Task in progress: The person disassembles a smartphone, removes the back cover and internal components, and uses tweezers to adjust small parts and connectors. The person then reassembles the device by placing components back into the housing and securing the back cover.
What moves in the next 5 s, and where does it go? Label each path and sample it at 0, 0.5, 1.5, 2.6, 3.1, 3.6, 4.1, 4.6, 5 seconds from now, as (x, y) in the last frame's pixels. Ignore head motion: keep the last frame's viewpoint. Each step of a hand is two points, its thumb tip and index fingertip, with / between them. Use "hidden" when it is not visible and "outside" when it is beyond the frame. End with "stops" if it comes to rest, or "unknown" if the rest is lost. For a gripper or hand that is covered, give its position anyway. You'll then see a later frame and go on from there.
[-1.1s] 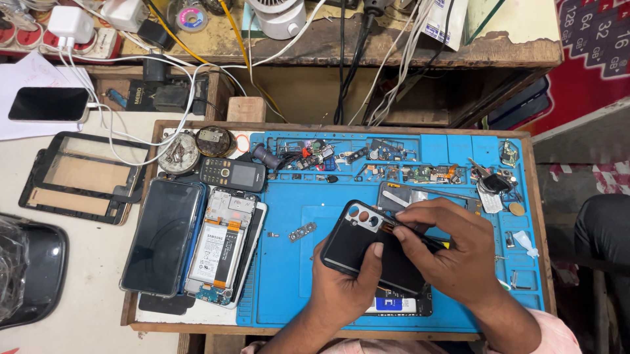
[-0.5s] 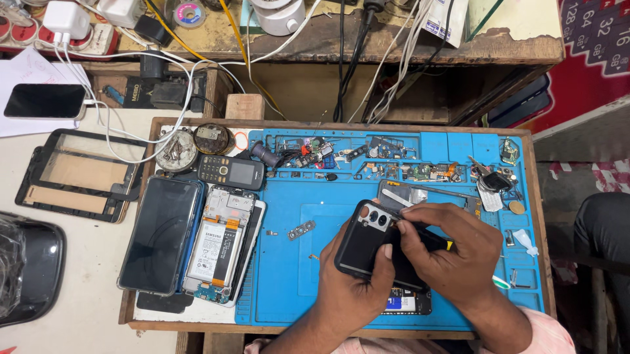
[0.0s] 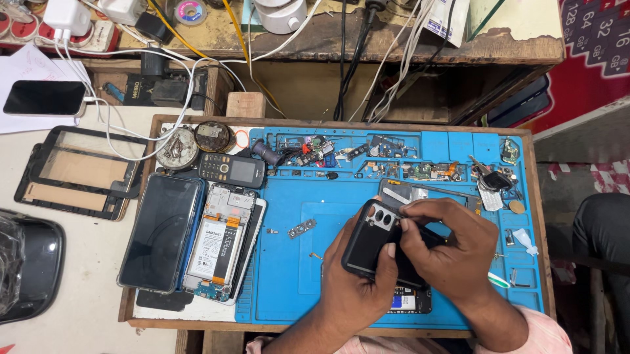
black phone back cover: (386, 246) (386, 247) (380, 242) (376, 242) (375, 247) (372, 248) (384, 243) stops
left hand: (389, 248)/(379, 208) (389, 249)/(383, 214) (378, 240)/(377, 214) (373, 245)/(365, 231) (376, 259)/(367, 240) (376, 255)/(367, 239) (366, 277)/(366, 190) (358, 309)/(364, 197) (374, 312)/(370, 200)
right hand: (406, 219)/(411, 208) (406, 222)/(406, 211) (404, 229)/(404, 208) (390, 242)/(397, 231) (388, 251)/(401, 244) (394, 249)/(403, 247) (400, 222)/(397, 211) stops

